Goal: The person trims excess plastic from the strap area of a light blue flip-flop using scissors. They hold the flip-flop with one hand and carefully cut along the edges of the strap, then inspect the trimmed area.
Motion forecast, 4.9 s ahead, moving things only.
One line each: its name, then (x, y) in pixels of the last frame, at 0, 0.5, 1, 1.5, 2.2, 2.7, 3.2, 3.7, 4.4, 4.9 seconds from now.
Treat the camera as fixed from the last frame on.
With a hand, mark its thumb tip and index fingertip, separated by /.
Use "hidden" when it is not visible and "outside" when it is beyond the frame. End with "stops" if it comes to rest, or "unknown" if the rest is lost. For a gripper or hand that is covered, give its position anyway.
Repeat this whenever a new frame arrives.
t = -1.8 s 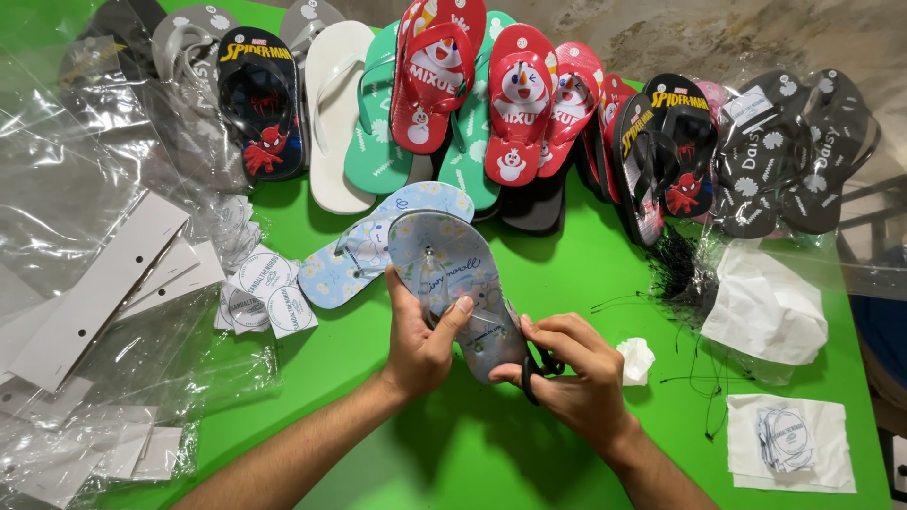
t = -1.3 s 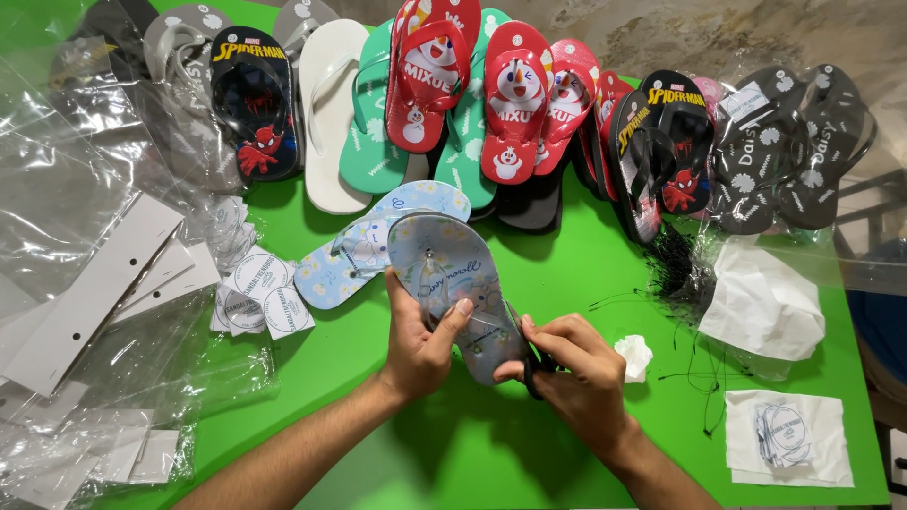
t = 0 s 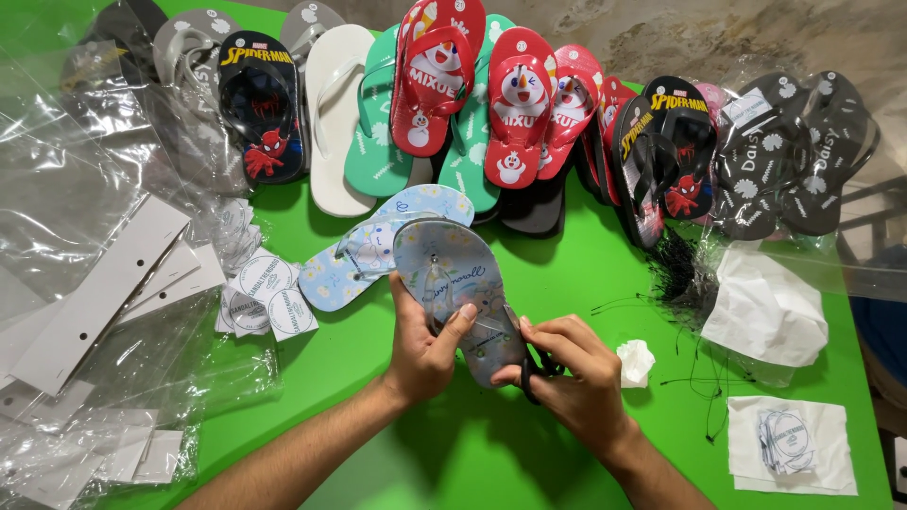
light blue patterned flip-flop: (458, 297) (457, 295) (455, 293) (457, 295) (457, 295) (455, 292) (459, 294) (451, 336) (442, 358) (440, 362)
black-handled scissors: (527, 356) (526, 354) (532, 351) (530, 354) (527, 353) (530, 355) (536, 353) (538, 358) (522, 368) (516, 371)
left hand: (468, 305)/(437, 266) (469, 304)/(437, 268) (464, 299)/(431, 260) (468, 303)/(437, 266) (468, 303)/(437, 269) (464, 300)/(434, 262) (469, 303)/(438, 266) (467, 326)/(478, 295) (463, 344)/(495, 326) (463, 348)/(489, 341)
right hand: (493, 376)/(523, 332) (492, 374)/(522, 331) (494, 373)/(528, 324) (496, 372)/(525, 329) (494, 370)/(521, 327) (493, 378)/(524, 329) (500, 378)/(527, 323) (529, 352)/(532, 345) (505, 369)/(502, 384) (498, 375)/(499, 390)

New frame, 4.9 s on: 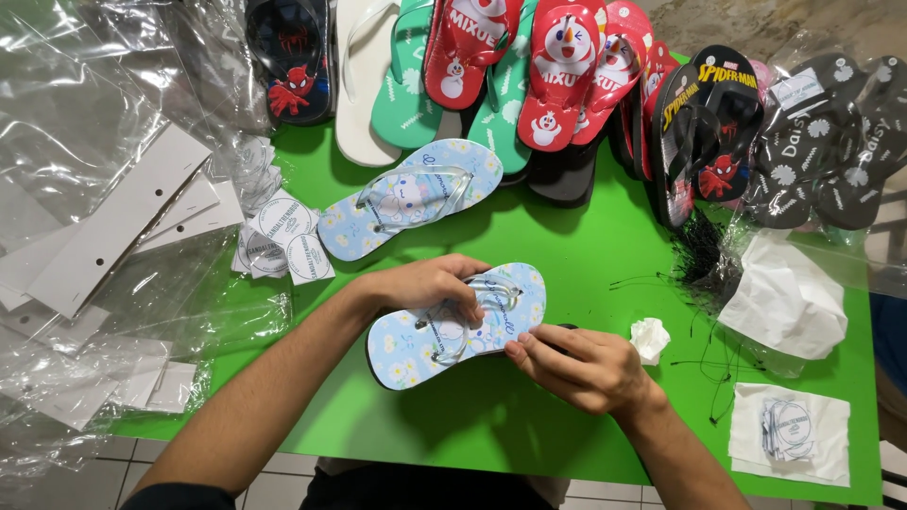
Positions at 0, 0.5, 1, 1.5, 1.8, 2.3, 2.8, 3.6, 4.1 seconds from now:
black-handled scissors: (539, 340) (525, 345) (525, 341) (521, 341) (519, 342) (523, 341) (520, 341) (519, 341) (517, 352)

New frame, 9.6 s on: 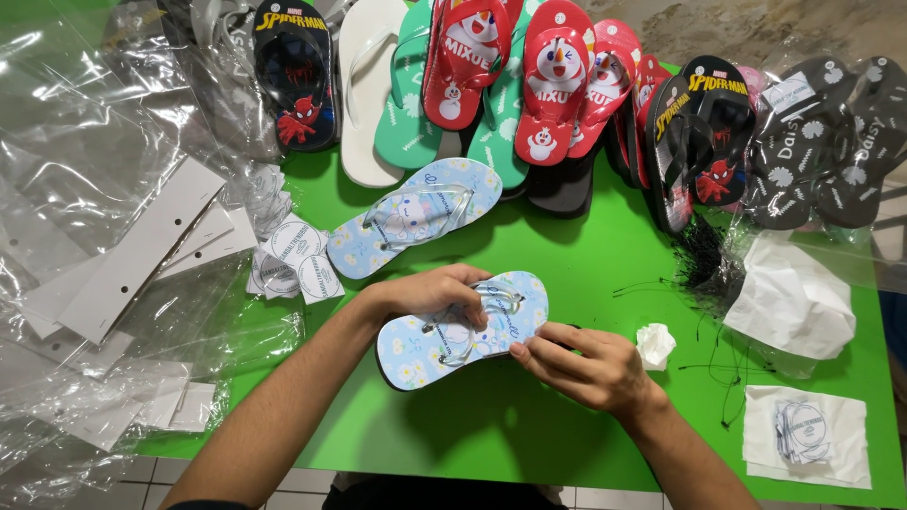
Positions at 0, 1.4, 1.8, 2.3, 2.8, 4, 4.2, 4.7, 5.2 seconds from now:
right hand: (526, 345)/(523, 358) (533, 344)/(529, 359) (530, 349)/(525, 362) (529, 341)/(525, 354) (531, 343)/(528, 355) (537, 338)/(536, 353) stops

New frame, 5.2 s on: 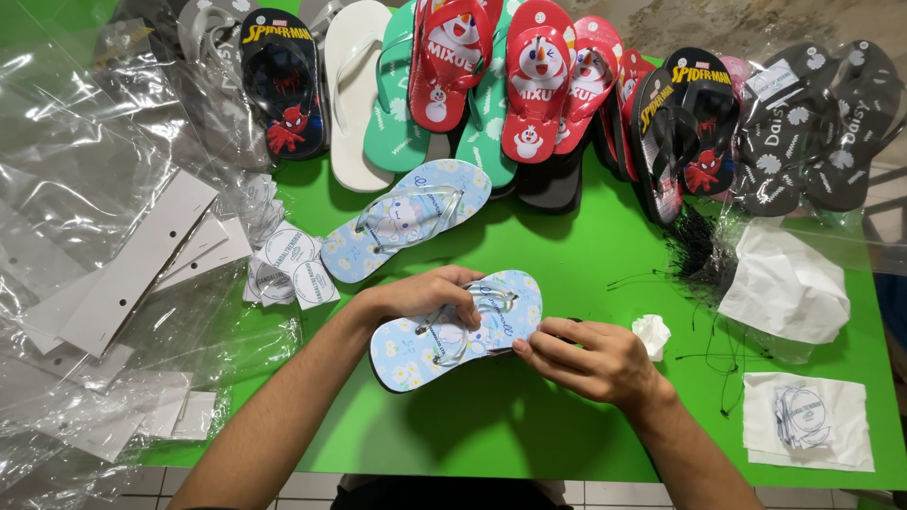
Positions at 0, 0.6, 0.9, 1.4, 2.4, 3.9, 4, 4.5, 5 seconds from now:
right hand: (530, 339)/(533, 355) (530, 339)/(531, 352) (528, 338)/(532, 356) (531, 341)/(530, 357) (525, 344)/(523, 360) (521, 350)/(516, 363) (524, 343)/(519, 358) (525, 347)/(520, 362) (518, 344)/(513, 357)

